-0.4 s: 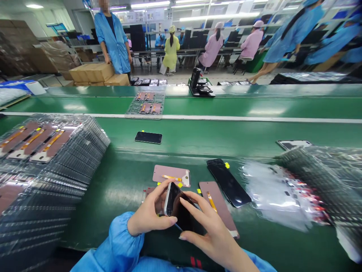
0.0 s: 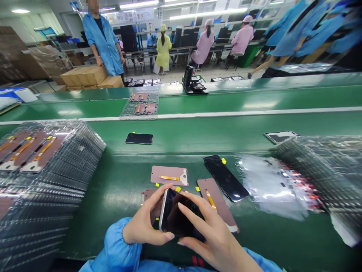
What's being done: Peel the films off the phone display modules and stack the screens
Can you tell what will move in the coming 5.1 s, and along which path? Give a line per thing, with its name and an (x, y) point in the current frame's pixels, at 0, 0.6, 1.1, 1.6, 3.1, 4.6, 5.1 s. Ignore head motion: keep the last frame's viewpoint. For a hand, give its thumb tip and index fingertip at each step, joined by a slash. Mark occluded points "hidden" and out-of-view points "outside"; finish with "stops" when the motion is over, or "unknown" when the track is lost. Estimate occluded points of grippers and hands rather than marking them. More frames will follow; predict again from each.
phone display module (first): (180, 215) (187, 213) (185, 221) (182, 241) (180, 177) (153, 142) (115, 139)
phone housing frame (first): (165, 212) (180, 213) (185, 221) (182, 241) (180, 179) (153, 144) (115, 139)
phone display module (second): (148, 198) (148, 198) (148, 198) (148, 198) (148, 198) (148, 198) (164, 204)
left hand: (174, 240)/(172, 185) (171, 240)/(171, 185) (162, 185)/(173, 181) (172, 200)/(182, 193) (174, 204)/(170, 217) (143, 132)/(144, 132) (134, 148)/(133, 146)
right hand: (183, 233)/(179, 206) (182, 244)/(178, 206) (195, 201)/(187, 187) (194, 191)/(199, 204) (197, 203)/(184, 194) (178, 210)/(174, 193) (178, 210)/(170, 203)

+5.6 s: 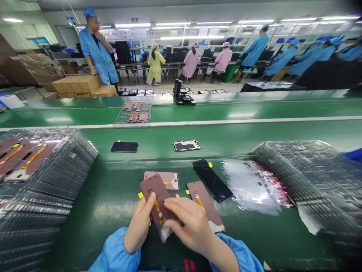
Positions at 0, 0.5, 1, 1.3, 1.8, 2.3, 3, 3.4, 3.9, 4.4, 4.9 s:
phone display module (second): (159, 206) (164, 212) (172, 232) (172, 230) (167, 230) (150, 186) (189, 183) (202, 183) (201, 188) (197, 196) (177, 205)
phone housing frame (second): (186, 145) (186, 145) (186, 145) (186, 145) (186, 145) (186, 145) (186, 145) (142, 145) (131, 149) (162, 204) (160, 215)
clear protective film (first): (159, 206) (163, 212) (170, 233) (170, 231) (164, 239) (259, 177) (256, 178) hidden hidden hidden hidden
left hand: (159, 195)/(163, 194) (167, 199)/(168, 206) (175, 219)/(168, 228) (174, 211)/(170, 218) (166, 193)/(169, 200) (143, 172)/(147, 170) (174, 170)/(176, 171) (157, 149)/(154, 145) (129, 148)/(122, 140) (141, 207)/(146, 174) (147, 226)/(154, 183)
right hand: (168, 217)/(164, 201) (173, 211)/(167, 215) (174, 195)/(171, 197) (173, 209)/(167, 208) (173, 228)/(165, 226) (279, 165)/(274, 169) (225, 170)/(208, 181) (209, 170)/(186, 175) unknown

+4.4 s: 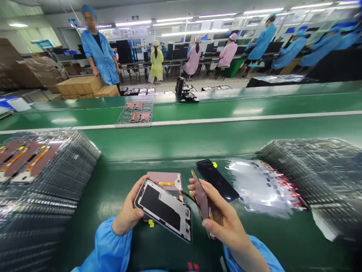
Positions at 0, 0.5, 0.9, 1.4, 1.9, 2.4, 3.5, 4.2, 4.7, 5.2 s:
phone display module (second): (202, 202) (183, 211) (182, 210) (182, 210) (178, 214) (176, 214) (176, 218) (175, 213) (164, 194) (171, 174)
phone housing frame (second): (163, 210) (164, 224) (164, 224) (164, 218) (158, 209) (158, 209) (160, 216) (166, 213) (163, 196) (172, 176)
left hand: (143, 210)/(149, 176) (149, 231)/(157, 185) (157, 233)/(161, 186) (162, 224)/(161, 183) (170, 232)/(165, 186) (170, 232)/(166, 186) (172, 239)/(167, 188) (161, 224)/(164, 184) (145, 175)/(161, 174) (165, 199)/(161, 211)
right hand: (205, 221)/(197, 186) (185, 237)/(177, 203) (185, 238)/(176, 204) (183, 236)/(176, 202) (176, 237)/(171, 202) (176, 240)/(170, 205) (176, 245)/(169, 211) (171, 239)/(167, 204) (181, 200)/(179, 213) (185, 190)/(176, 197)

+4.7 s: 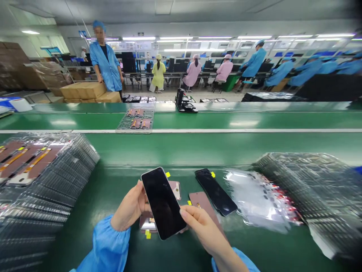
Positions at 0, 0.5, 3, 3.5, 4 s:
phone display module (second): (163, 202) (169, 182) (103, 149) stops
phone housing frame (second): (163, 203) (169, 184) (103, 149) stops
phone display module (third): (34, 165) (34, 165) (8, 178) (171, 226) (153, 225)
clear protective film (second): hidden hidden hidden (170, 232) (151, 229)
left hand: (146, 181)/(161, 182) (165, 207)/(160, 221) (40, 151)/(34, 149) (164, 239)/(170, 221) (155, 221)/(158, 205)
right hand: (181, 209)/(178, 224) (185, 199)/(175, 206) unknown

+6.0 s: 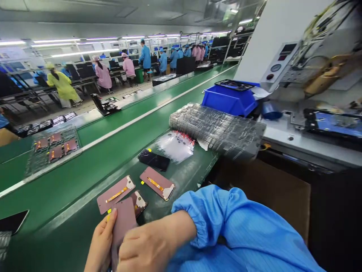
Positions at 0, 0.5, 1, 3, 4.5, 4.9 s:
phone display module (third): (123, 230) (116, 216) (110, 204) (121, 195) stops
phone display module (fourth): hidden hidden hidden (111, 236) (105, 210) (96, 217)
clear protective film (second): (117, 255) (176, 144) (168, 149) hidden hidden hidden
clear protective film (third): hidden hidden hidden (109, 237) (108, 223) (167, 143)
right hand: outside (183, 127)/(183, 132) (150, 162)/(151, 158) (129, 204)/(123, 199) (112, 248)/(119, 241) (173, 127)/(173, 133)

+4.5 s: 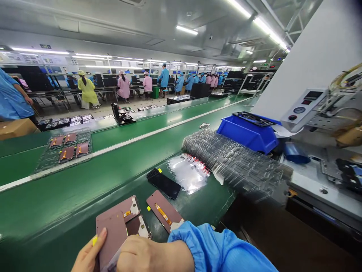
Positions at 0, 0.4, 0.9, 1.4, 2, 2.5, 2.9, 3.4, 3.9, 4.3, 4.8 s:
phone display module (fourth): (112, 238) (96, 240) (98, 250) (110, 229) (123, 233) (120, 223) stops
phone display module (fifth): hidden hidden hidden hidden hidden hidden outside outside outside outside (90, 260)
clear protective film (third): (115, 258) (187, 171) (186, 176) (183, 186) hidden hidden hidden hidden hidden hidden hidden
clear protective film (fourth): hidden hidden hidden hidden hidden hidden outside outside outside outside (188, 177)
left hand: (117, 239)/(113, 231) (87, 238)/(85, 232) (90, 258)/(88, 246) outside unknown
right hand: outside (195, 155)/(193, 160) (188, 166)/(189, 164) (126, 234)/(118, 222) (136, 229)/(130, 218) unknown

